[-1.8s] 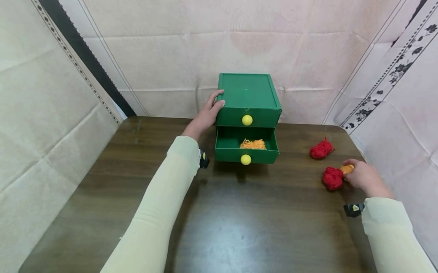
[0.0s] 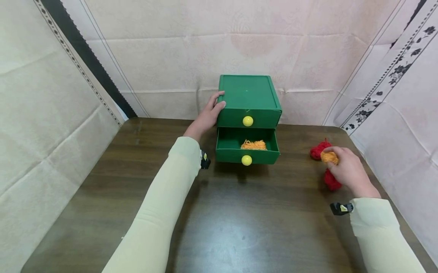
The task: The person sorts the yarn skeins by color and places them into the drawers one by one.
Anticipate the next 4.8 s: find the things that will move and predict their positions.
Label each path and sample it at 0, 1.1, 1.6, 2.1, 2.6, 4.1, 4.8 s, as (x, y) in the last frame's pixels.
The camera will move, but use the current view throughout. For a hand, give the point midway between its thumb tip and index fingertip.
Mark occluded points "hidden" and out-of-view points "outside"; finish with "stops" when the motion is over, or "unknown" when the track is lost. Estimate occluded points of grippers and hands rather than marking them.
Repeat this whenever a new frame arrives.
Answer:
orange yarn skein: (330, 158) (306, 149) (299, 142) (293, 138) (286, 136) (262, 136) (252, 139)
right hand: (324, 158) (302, 148) (295, 144) (289, 141) (283, 140) (258, 142) (248, 143)

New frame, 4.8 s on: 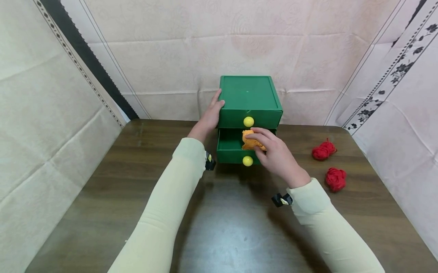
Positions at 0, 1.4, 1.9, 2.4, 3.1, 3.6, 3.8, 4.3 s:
orange yarn skein: (252, 140) (230, 143) (230, 143) (230, 143) (230, 143) (230, 143) (230, 143) hidden
green middle drawer with yellow knob: (246, 152) (246, 152) (246, 152) (248, 150) (247, 145) (247, 141) (247, 139) (247, 136)
right hand: (248, 143) (243, 158) (243, 163) (243, 164) (244, 157) (243, 150) (243, 148) (243, 144)

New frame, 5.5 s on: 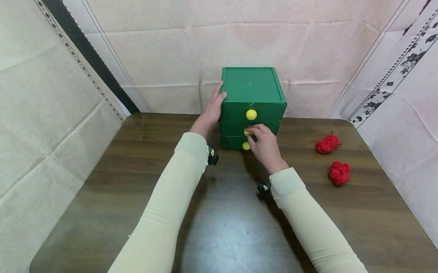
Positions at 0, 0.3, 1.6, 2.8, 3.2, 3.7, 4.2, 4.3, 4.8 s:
green bottom drawer with yellow knob: (246, 143) (246, 143) (246, 143) (246, 146) (246, 146) (247, 149) stops
right hand: (245, 133) (245, 135) (241, 148) (242, 152) (242, 155) (242, 159) (243, 164) stops

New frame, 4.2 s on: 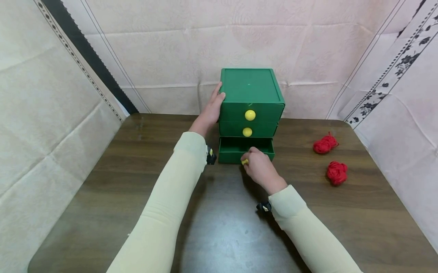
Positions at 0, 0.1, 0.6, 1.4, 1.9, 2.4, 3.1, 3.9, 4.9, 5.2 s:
round red yarn skein: (337, 173) (337, 173) (337, 173) (337, 173) (337, 173) (337, 173) hidden hidden (334, 167) (331, 166)
right hand: (241, 164) (241, 164) (242, 164) (261, 158) (275, 154) (291, 153) (306, 154) (320, 159) (326, 171) (328, 167)

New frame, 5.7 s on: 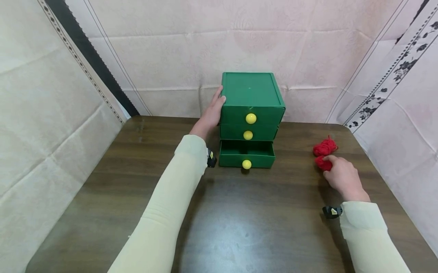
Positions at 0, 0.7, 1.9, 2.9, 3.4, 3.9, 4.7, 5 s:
round red yarn skein: (324, 163) (315, 154) (291, 146) (269, 146) (264, 146) (261, 147) (258, 153) (258, 153)
right hand: (323, 166) (315, 158) (292, 152) (272, 151) (267, 150) (263, 152) (265, 151) (268, 151)

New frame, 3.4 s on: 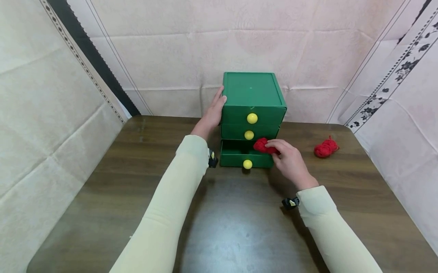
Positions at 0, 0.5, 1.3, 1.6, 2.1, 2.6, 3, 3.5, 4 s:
round red yarn skein: (265, 146) (262, 147) (259, 153) stops
right hand: (268, 150) (264, 152) (266, 151) (269, 151) (281, 145) (293, 141) (300, 140) (308, 139) (313, 139)

